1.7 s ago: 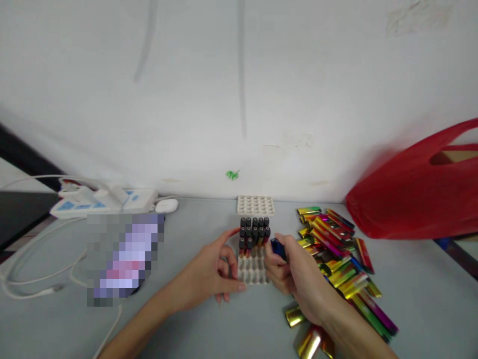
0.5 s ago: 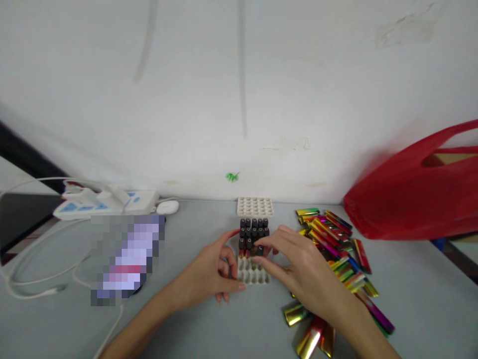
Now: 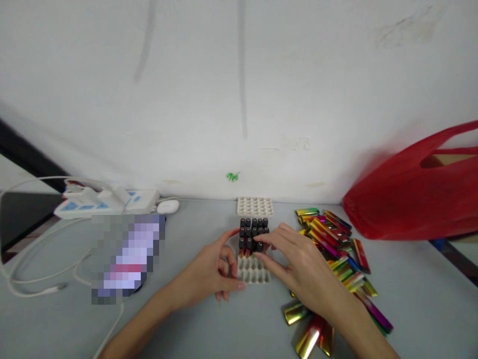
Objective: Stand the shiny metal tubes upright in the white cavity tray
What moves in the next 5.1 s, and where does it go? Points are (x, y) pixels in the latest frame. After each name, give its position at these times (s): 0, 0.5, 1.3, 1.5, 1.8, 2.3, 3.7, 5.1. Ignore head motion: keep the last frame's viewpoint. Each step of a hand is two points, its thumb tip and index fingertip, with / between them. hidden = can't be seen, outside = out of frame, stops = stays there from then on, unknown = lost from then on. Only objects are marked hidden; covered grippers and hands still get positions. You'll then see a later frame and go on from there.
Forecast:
left hand: (249, 289)/(241, 231) (249, 289)/(240, 232) (249, 289)/(240, 232) (249, 290)/(241, 231) (249, 289)/(240, 232) (248, 289)/(241, 232) (248, 289)/(240, 231) (251, 275)/(237, 237)
right hand: (259, 254)/(253, 244) (260, 252)/(254, 243) (259, 252)/(254, 243) (259, 253)/(253, 244) (258, 251)/(251, 242) (272, 234)/(269, 234) (298, 220)/(303, 227) (296, 212)/(298, 253)

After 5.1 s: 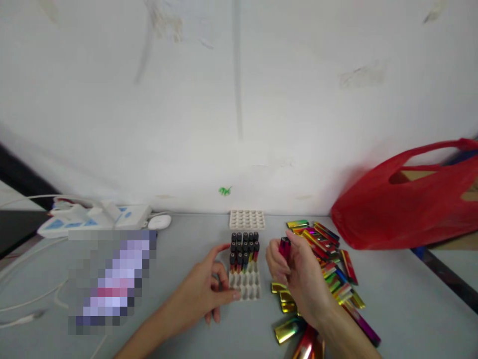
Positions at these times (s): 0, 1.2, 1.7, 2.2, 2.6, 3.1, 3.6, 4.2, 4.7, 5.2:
magenta shiny metal tube: (285, 250) (279, 259) (274, 262) (275, 265) (273, 263) (273, 265) (275, 263) (275, 265) (270, 269) (268, 271)
left hand: (243, 295)/(229, 254) (238, 314)/(233, 297) (239, 312)/(233, 294) stops
right hand: (283, 230)/(286, 270) (277, 235)/(277, 277) (273, 238)/(272, 279) (272, 239)/(271, 283) (271, 238)/(269, 281) (268, 241)/(267, 282) (271, 238)/(269, 279) (269, 241)/(269, 280) (264, 248)/(270, 284) (261, 251)/(269, 285)

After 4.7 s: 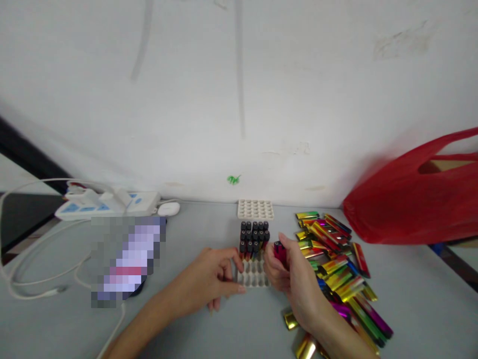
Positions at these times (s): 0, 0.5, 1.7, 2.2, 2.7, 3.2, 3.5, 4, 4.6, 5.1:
magenta shiny metal tube: (281, 254) (278, 256) (277, 260) (287, 240) (270, 244) (264, 248) (264, 248) (264, 246) (263, 250) (260, 249)
right hand: (275, 234)/(280, 269) (271, 237)/(278, 269) (270, 238)/(278, 274) (291, 223)/(276, 239) (269, 235)/(265, 238) (261, 250)/(263, 245) (261, 252)/(264, 245) (262, 252)/(263, 242) (261, 257)/(261, 247) (283, 230)/(285, 230)

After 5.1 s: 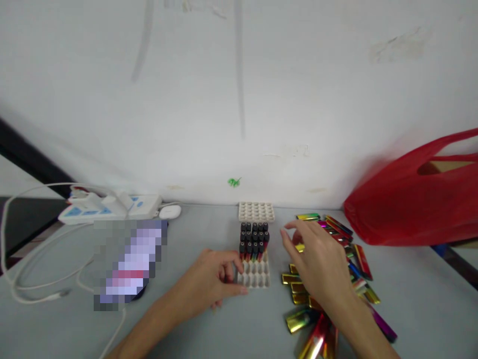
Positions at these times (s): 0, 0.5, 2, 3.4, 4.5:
red shiny metal tube: hidden hidden (288, 234) (301, 227) (298, 237)
right hand: (283, 232)/(285, 233) (312, 230)/(320, 228) (294, 217)/(300, 230) (302, 220)/(290, 221) (295, 216)/(304, 252)

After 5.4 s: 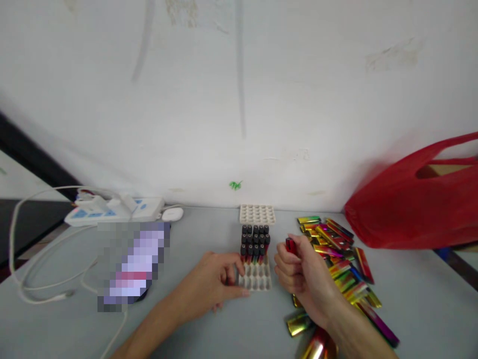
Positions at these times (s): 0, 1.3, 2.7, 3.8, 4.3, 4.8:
red shiny metal tube: (292, 247) (293, 246) (289, 243) (268, 254) stops
right hand: (284, 234)/(298, 263) (286, 233)/(299, 259) (286, 226)/(283, 237) (267, 259)/(265, 251) (303, 228)/(305, 228) (323, 231)/(333, 234)

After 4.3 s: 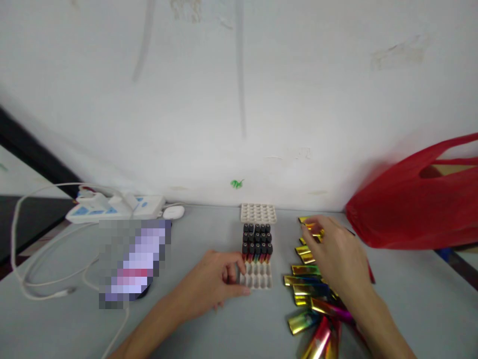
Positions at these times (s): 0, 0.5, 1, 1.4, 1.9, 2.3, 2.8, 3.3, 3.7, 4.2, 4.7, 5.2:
gold shiny metal tube: hidden (322, 233) (326, 218) (306, 225) (302, 235) (303, 236) (297, 240) stops
left hand: (251, 294)/(242, 279) (251, 293)/(242, 280) (249, 294)/(243, 283) (249, 290)/(242, 283) (249, 289)/(242, 287) (247, 285)/(243, 283) (247, 286)/(242, 281) (247, 290)/(238, 286) (244, 295)/(239, 289) (245, 296)/(238, 290) (244, 299)/(238, 293) (242, 301)/(236, 293)
right hand: (304, 227)/(306, 227) (324, 230)/(334, 233) (321, 221)/(327, 221) (298, 218)/(298, 219) (298, 218)/(295, 237) (302, 216)/(301, 252) (294, 222)/(300, 259) stops

